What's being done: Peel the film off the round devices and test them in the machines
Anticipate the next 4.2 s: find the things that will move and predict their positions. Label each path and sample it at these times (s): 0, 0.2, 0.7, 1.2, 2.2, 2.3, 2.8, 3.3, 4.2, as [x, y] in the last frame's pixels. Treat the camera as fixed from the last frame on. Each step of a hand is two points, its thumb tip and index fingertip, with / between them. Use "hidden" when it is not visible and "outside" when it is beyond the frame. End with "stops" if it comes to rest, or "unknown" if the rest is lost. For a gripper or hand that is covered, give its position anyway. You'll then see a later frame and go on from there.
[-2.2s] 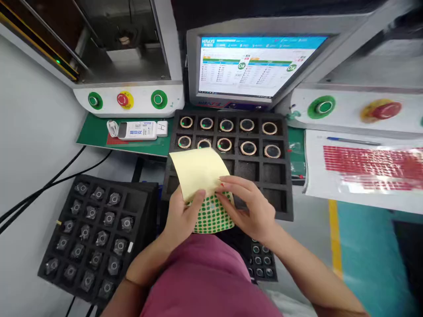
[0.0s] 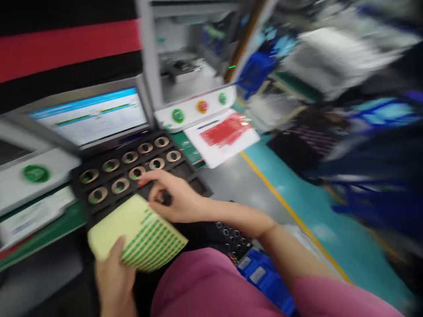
yellow sheet of green dot stickers: [137, 236] [139, 235] [139, 240] [135, 239] [129, 240] [125, 242] [125, 244] [137, 238] [140, 233]
right hand: [146, 204]/[133, 184] [151, 221]/[132, 215] [150, 227]/[126, 223] [147, 220]/[128, 221] [146, 154]/[138, 138] [140, 158]/[131, 142] [145, 224]/[126, 222] unknown

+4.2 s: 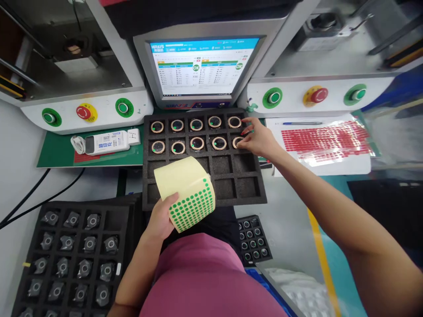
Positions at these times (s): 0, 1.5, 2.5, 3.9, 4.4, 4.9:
yellow sheet of green dot stickers: [186, 193] [187, 190] [190, 203] [173, 194] [176, 196] [172, 198]
left hand: [179, 191]/[182, 181] [182, 203]/[190, 187] [181, 198]/[194, 193] [164, 189]/[167, 182] [168, 189]/[170, 180] [163, 193]/[165, 183]
right hand: [238, 146]/[239, 124] [212, 192]/[207, 181] [209, 190]/[202, 179] [240, 116]/[246, 107] [238, 124]/[243, 103] [233, 126]/[227, 107]

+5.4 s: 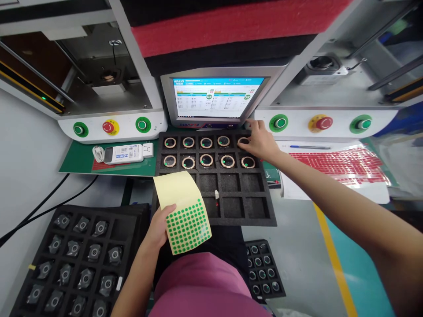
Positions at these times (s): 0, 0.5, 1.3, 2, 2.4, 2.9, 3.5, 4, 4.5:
yellow sheet of green dot stickers: [183, 211] [153, 194] [130, 154] stops
black foam tray of round devices: [210, 173] [210, 173] [210, 173] [213, 184] [226, 196] [276, 253] [308, 299] [325, 277] [291, 251]
left hand: [177, 205]/[178, 197] [147, 196]/[142, 183] [145, 184]/[144, 183] [165, 192]/[162, 191] [172, 202]/[167, 199] [212, 221]/[213, 214] [271, 226]/[267, 223] [328, 205]/[329, 220] [305, 228]/[298, 224]
right hand: [238, 143]/[242, 121] [238, 144]/[248, 124] [286, 197]/[298, 195] [269, 208]/[277, 199] [298, 241]/[316, 226] [413, 273]/outside [397, 293]/[390, 301] outside [315, 308]/[316, 315]

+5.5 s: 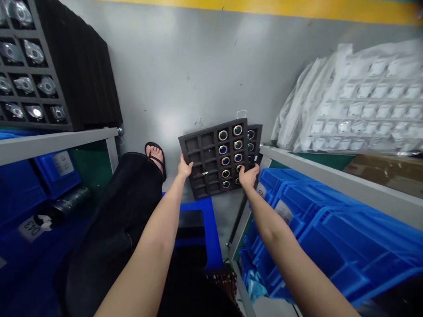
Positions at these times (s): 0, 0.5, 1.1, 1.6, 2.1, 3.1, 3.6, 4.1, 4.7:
black foam tray of round devices: [215, 158] [229, 153] [228, 168] stops
left hand: [191, 156]/[188, 154] [207, 149]/[202, 148] [187, 230]/[186, 216] outside unknown
right hand: [243, 164]/[250, 163] [232, 171]/[239, 169] [224, 201]/[229, 193] unknown

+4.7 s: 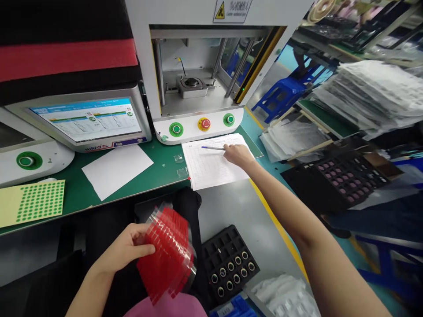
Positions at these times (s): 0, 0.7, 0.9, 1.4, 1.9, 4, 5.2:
clear sheet of red stickers: [167, 254] [173, 245] [171, 248] [172, 243] [174, 239] [205, 228] hidden
blue ballpoint pen: [215, 148] [234, 180] [229, 179] [245, 157] [246, 155] hidden hidden
left hand: [158, 250]/[166, 242] [166, 246]/[172, 242] [164, 243]/[170, 239] [165, 241]/[170, 236] [167, 236]/[173, 227] [182, 246]/[192, 221] [103, 247]/[105, 234]
right hand: [221, 152]/[224, 148] [224, 173]/[224, 167] [220, 177]/[225, 167] [226, 149]/[224, 153] [224, 150]/[224, 152] unknown

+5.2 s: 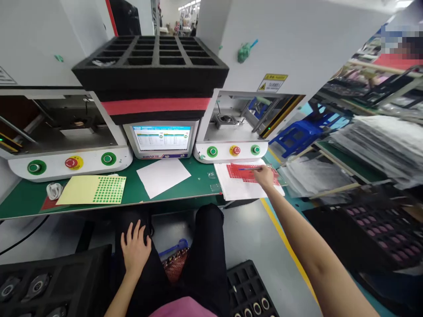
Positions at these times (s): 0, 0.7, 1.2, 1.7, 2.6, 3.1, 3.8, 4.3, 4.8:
empty black foam tray: hidden hidden hidden hidden hidden hidden [119, 274] [141, 268] [173, 220]
left hand: [146, 235]/[147, 225] [135, 246]/[142, 240] [145, 246]/[145, 247] [147, 244]/[149, 244] unknown

